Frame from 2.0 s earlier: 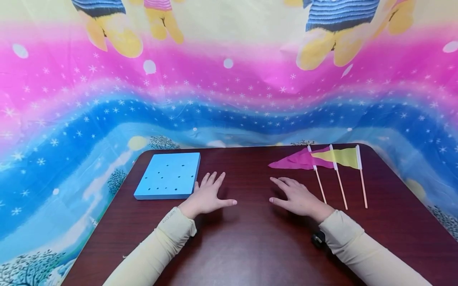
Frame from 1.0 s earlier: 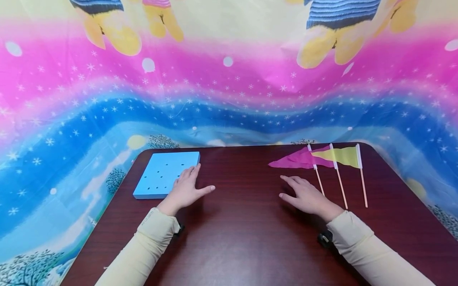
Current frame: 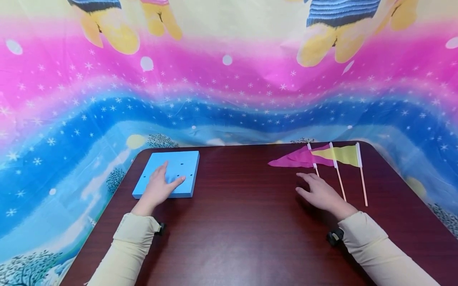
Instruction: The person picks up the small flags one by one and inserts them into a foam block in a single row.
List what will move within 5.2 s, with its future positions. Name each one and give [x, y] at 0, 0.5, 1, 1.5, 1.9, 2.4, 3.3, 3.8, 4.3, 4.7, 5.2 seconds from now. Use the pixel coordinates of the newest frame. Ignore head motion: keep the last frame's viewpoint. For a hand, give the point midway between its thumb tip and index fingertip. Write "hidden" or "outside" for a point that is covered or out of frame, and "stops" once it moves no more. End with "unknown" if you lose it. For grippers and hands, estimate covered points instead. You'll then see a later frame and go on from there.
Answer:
small pink flag on a stick: [302, 159] [302, 159] [302, 159] [302, 159] [302, 159] [302, 159] [302, 159] [303, 159] [302, 159] [302, 156] [309, 149]
left hand: [177, 168] [161, 170] [148, 172] [146, 177] [145, 179] [143, 180] [139, 186] [140, 185] unknown
right hand: [299, 182] [312, 183] [320, 186] [324, 189] [325, 188] [325, 188] [324, 191] [325, 191] [326, 191] [328, 189] [331, 184]

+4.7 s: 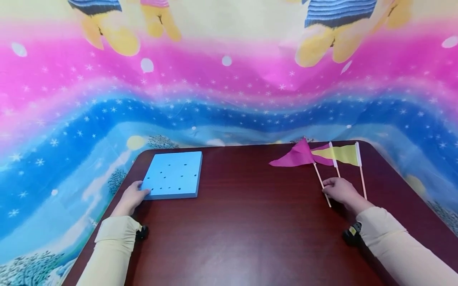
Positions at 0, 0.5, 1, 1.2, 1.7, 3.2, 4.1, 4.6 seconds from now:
blue foam block with holes: [172, 174] [178, 174] [190, 174] [196, 175] [208, 173] [230, 173] [234, 172] [234, 172]
small pink flag on a stick: [302, 156] [309, 149] [314, 142] [315, 139] [331, 133] [299, 119] [274, 122] [270, 127]
left hand: [146, 185] [151, 185] [164, 186] [171, 185] [184, 185] [207, 184] [211, 182] [211, 183]
right hand: [328, 188] [331, 183] [328, 180] [327, 179] [319, 172] [286, 158] [265, 158] [263, 162]

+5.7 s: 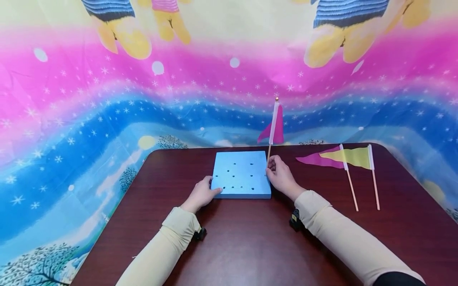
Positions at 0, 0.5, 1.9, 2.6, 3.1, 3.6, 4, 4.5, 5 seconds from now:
right hand: [270, 167] [275, 168] [315, 166] [340, 169] [349, 174] [356, 178] [357, 183] [356, 188] [354, 190]

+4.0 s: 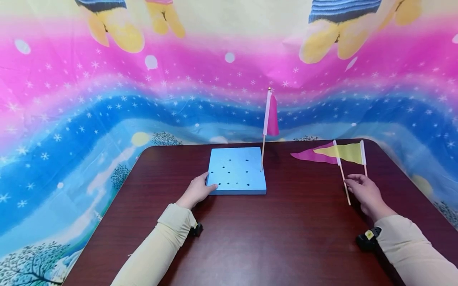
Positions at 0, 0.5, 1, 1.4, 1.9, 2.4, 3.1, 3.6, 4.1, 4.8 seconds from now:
small pink flag on a stick: [330, 160] [330, 160] [330, 160] [330, 160] [321, 156] [333, 142] [329, 133] [322, 124] [306, 120] [283, 116]
right hand: [350, 179] [348, 183] [347, 185] [347, 185] [350, 185] [344, 180] [326, 173] [313, 165] [296, 160] [276, 155]

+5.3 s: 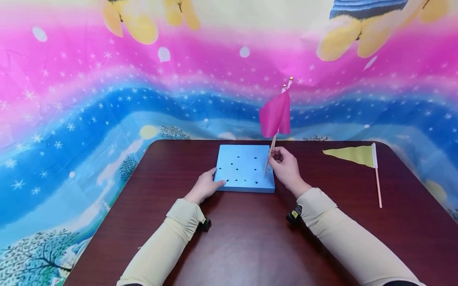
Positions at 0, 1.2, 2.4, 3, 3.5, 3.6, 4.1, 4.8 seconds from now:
small pink flag on a stick: [274, 122] [272, 129] [266, 132] [270, 131] stops
right hand: [271, 154] [259, 154] [261, 161] [273, 161] [286, 158] [288, 158] [302, 158] [326, 160]

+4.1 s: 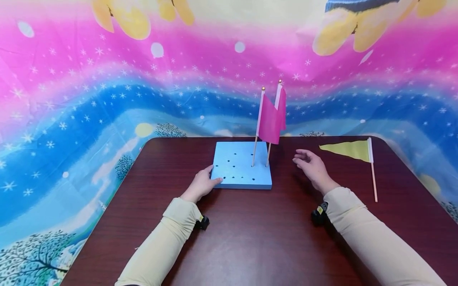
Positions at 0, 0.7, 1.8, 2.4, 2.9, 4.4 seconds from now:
right hand: [298, 155] [323, 156] [359, 167] [373, 175] [386, 179] [387, 188]

